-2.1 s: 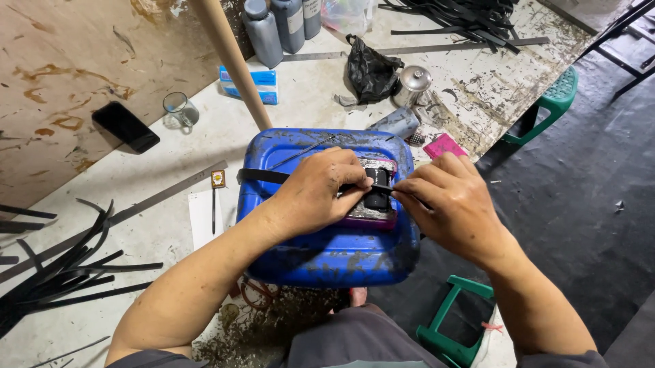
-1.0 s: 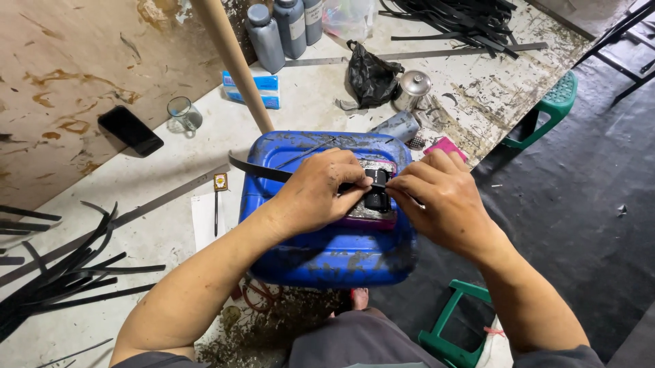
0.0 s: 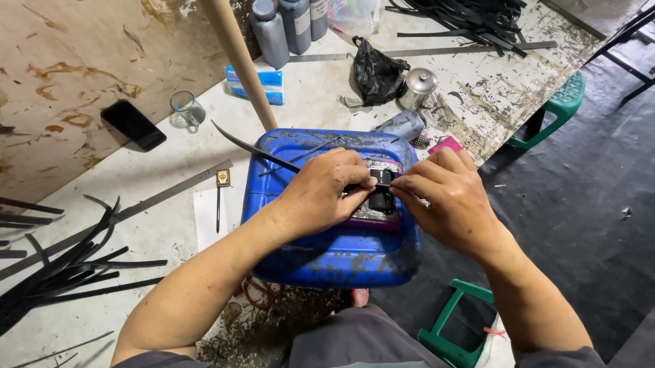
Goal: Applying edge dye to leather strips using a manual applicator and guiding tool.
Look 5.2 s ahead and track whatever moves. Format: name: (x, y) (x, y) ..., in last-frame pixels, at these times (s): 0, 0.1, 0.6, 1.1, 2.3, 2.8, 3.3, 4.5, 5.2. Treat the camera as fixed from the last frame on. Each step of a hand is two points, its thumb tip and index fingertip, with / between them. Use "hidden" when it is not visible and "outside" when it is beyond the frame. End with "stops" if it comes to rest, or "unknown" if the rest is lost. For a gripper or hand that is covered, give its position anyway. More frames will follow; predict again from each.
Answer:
black leather strip: (382, 185) (384, 187) (382, 186) (385, 186) (384, 186) (396, 187) (398, 190) (390, 189) (415, 190)
left hand: (368, 185)/(367, 191) (368, 187)/(368, 190) (369, 186)/(369, 191) (369, 184)/(369, 191) (368, 187)/(368, 190) (366, 185)/(366, 190) (366, 186)/(366, 191) (367, 187)/(368, 190) (377, 188)/(390, 192)
right hand: (394, 184)/(399, 187) (400, 187)/(404, 190) (393, 187)/(399, 189) (404, 187)/(407, 189) (399, 188)/(403, 189) (420, 190)/(424, 190) (421, 191)/(427, 192) (408, 190)/(412, 190) (438, 193)/(442, 191)

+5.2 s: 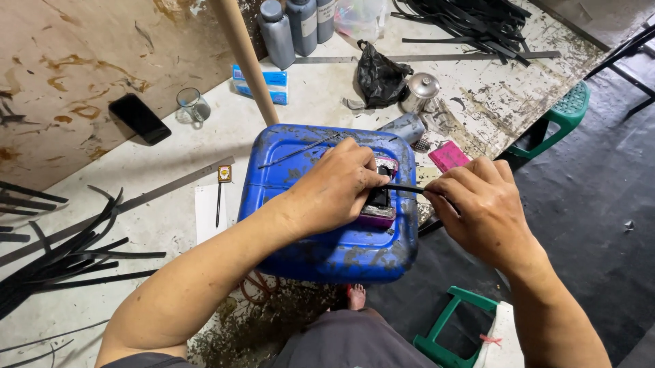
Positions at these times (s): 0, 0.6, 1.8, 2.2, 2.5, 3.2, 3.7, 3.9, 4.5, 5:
black leather strip: (407, 188) (415, 189) (416, 179) (411, 181) (424, 182) (436, 228) (434, 247) (431, 260) (422, 295) (390, 342)
left hand: (370, 185)/(383, 190) (384, 170)/(390, 179) (386, 181)/(378, 182) (388, 184)/(383, 184) (398, 184)/(391, 185) (429, 243)/(413, 239) (433, 257)/(426, 272) (429, 268)/(426, 284) (430, 308)/(429, 314) (390, 348)/(390, 361)
right hand: (429, 191)/(434, 190) (432, 190)/(439, 189) (439, 173)/(459, 195) (437, 175)/(454, 200) (451, 178)/(467, 203) (445, 240)/(457, 243) (443, 265)/(453, 268) (443, 274)/(453, 275) (434, 307)/(443, 308) (403, 363)/(422, 360)

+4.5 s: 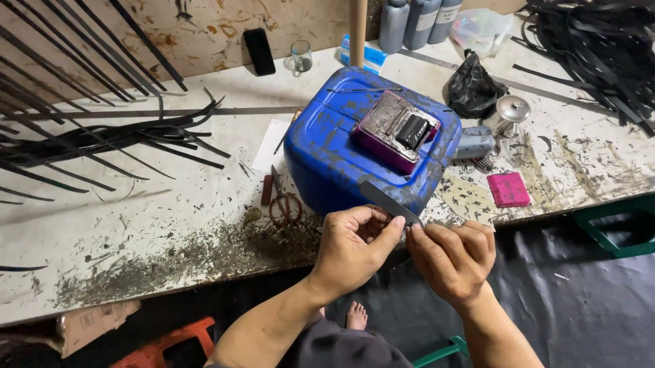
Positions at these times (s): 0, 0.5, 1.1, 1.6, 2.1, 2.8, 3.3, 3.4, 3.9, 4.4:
black leather strip: (402, 213) (358, 234) (345, 250) (338, 273) (328, 292) (385, 300) (383, 308) (381, 312) (348, 322) (338, 326)
left hand: (403, 221)/(400, 230) (356, 237)/(352, 249) (324, 285)/(317, 300) (321, 336)/(337, 322) (305, 331)/(328, 318) (327, 327)/(335, 325) (322, 335)/(324, 343) (323, 336)/(325, 344) (328, 340)/(331, 347) (327, 342)/(330, 351)
right hand: (408, 231)/(414, 231) (361, 256)/(377, 257) (347, 253)/(357, 259) (345, 271)/(351, 273) (342, 286)/(344, 289) (403, 295)/(404, 297) (452, 289)/(447, 272) (448, 298)/(436, 290) (368, 330)/(361, 330) (407, 263)/(420, 233)

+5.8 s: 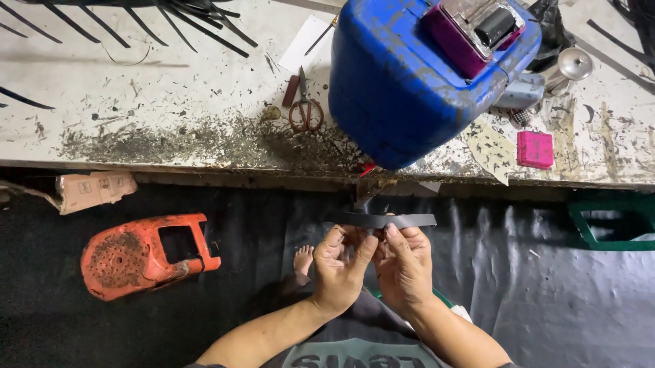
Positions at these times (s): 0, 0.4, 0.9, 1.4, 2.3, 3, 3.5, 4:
black leather strip: (383, 221) (393, 235) (395, 241) (367, 253) (329, 283) (329, 278) (310, 282) (313, 289)
left hand: (372, 240)/(368, 236) (322, 230)/(334, 237) (315, 234)/(320, 244) (313, 256)/(310, 267) (274, 271)/(289, 282) (253, 272)/(256, 277) (303, 291)/(303, 297) (248, 275)/(255, 281)
right hand: (390, 229)/(383, 226) (416, 246)/(414, 234) (459, 254)/(448, 254) (441, 261)/(407, 252) (344, 290)/(346, 300) (394, 286)/(384, 298) (328, 286)/(326, 297) (356, 295)/(358, 308)

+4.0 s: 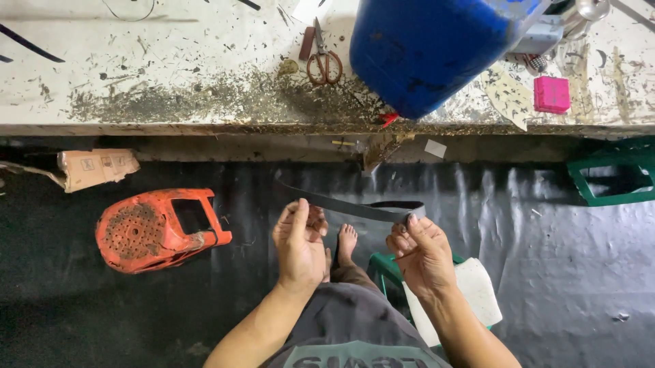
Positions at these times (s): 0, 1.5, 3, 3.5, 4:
black leather strip: (368, 212) (323, 215) outside outside outside
left hand: (303, 202)/(310, 208) (291, 214)/(295, 221) outside outside outside
right hand: (409, 216)/(412, 228) (401, 227)/(400, 230) (471, 298)/(451, 318) (500, 365)/outside outside

